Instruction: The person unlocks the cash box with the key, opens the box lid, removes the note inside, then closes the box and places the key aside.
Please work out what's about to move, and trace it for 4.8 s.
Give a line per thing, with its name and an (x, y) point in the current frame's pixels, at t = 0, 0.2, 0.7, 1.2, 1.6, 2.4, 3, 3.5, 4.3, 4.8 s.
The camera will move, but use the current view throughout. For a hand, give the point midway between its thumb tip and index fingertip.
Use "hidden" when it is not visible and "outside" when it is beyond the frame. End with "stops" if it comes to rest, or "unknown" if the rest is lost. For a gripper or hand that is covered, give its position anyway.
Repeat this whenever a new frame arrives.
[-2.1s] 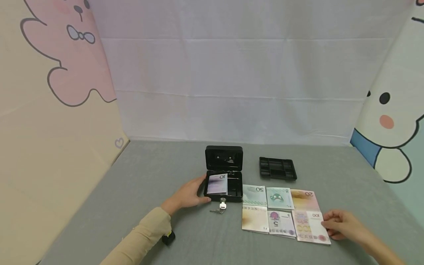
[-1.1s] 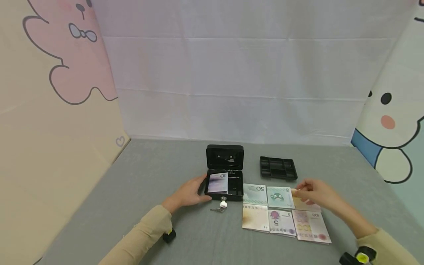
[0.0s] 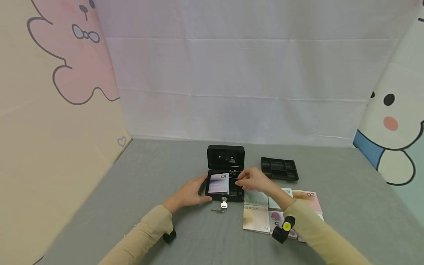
purple 10 banknote: (219, 183) (219, 183) (219, 183) (217, 183) (217, 182) (221, 175) (236, 174) (256, 188) (266, 226) (261, 239)
right hand: (236, 182) (233, 183) (227, 185) (224, 184) (224, 183) (231, 176) (247, 176) (268, 190) (277, 228) (272, 242)

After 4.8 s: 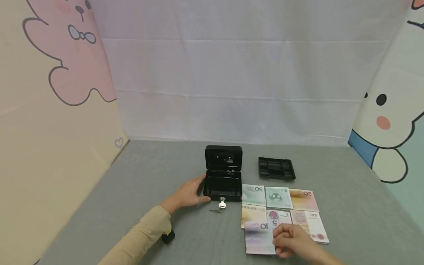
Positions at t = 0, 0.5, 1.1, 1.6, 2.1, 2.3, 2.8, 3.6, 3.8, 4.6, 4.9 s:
purple 10 banknote: (260, 238) (255, 246) stops
right hand: (270, 241) (267, 251) (270, 250) (273, 230) (273, 194) (274, 184) (276, 170) (277, 171) (277, 171) (276, 168) (271, 170)

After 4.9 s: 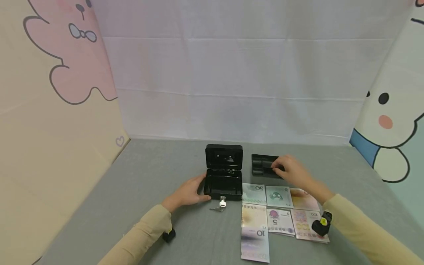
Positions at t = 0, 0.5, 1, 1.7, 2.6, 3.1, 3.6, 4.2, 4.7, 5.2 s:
black coin tray: (269, 166) (257, 170) (242, 175) (222, 178) (222, 182) stops
right hand: (271, 170) (260, 175) (245, 178) (224, 178) (223, 183) (223, 183) (228, 174) (241, 160) (241, 154) (239, 152)

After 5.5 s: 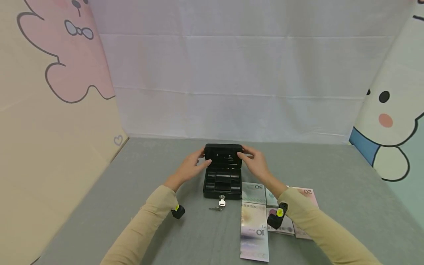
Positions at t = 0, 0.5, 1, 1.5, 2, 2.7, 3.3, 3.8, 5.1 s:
left hand: (207, 154) (205, 157) (204, 163) (205, 171) (205, 178) (205, 184) stops
right hand: (238, 149) (240, 154) (239, 166) (239, 173) (238, 180) (239, 184) (238, 185) (238, 187) (221, 206)

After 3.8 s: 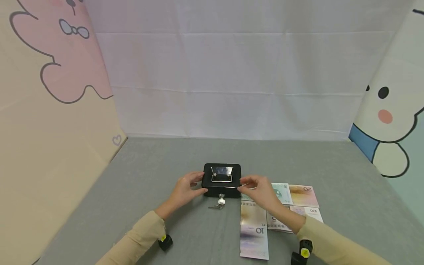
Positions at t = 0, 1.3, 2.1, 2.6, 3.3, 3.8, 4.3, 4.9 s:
right hand: (237, 186) (221, 205) stops

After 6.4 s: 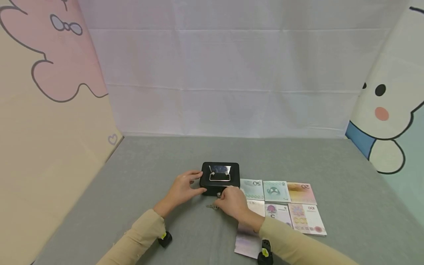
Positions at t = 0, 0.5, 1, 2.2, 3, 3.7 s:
right hand: (221, 204) (221, 203) (221, 203) (217, 212) (217, 215) (224, 209)

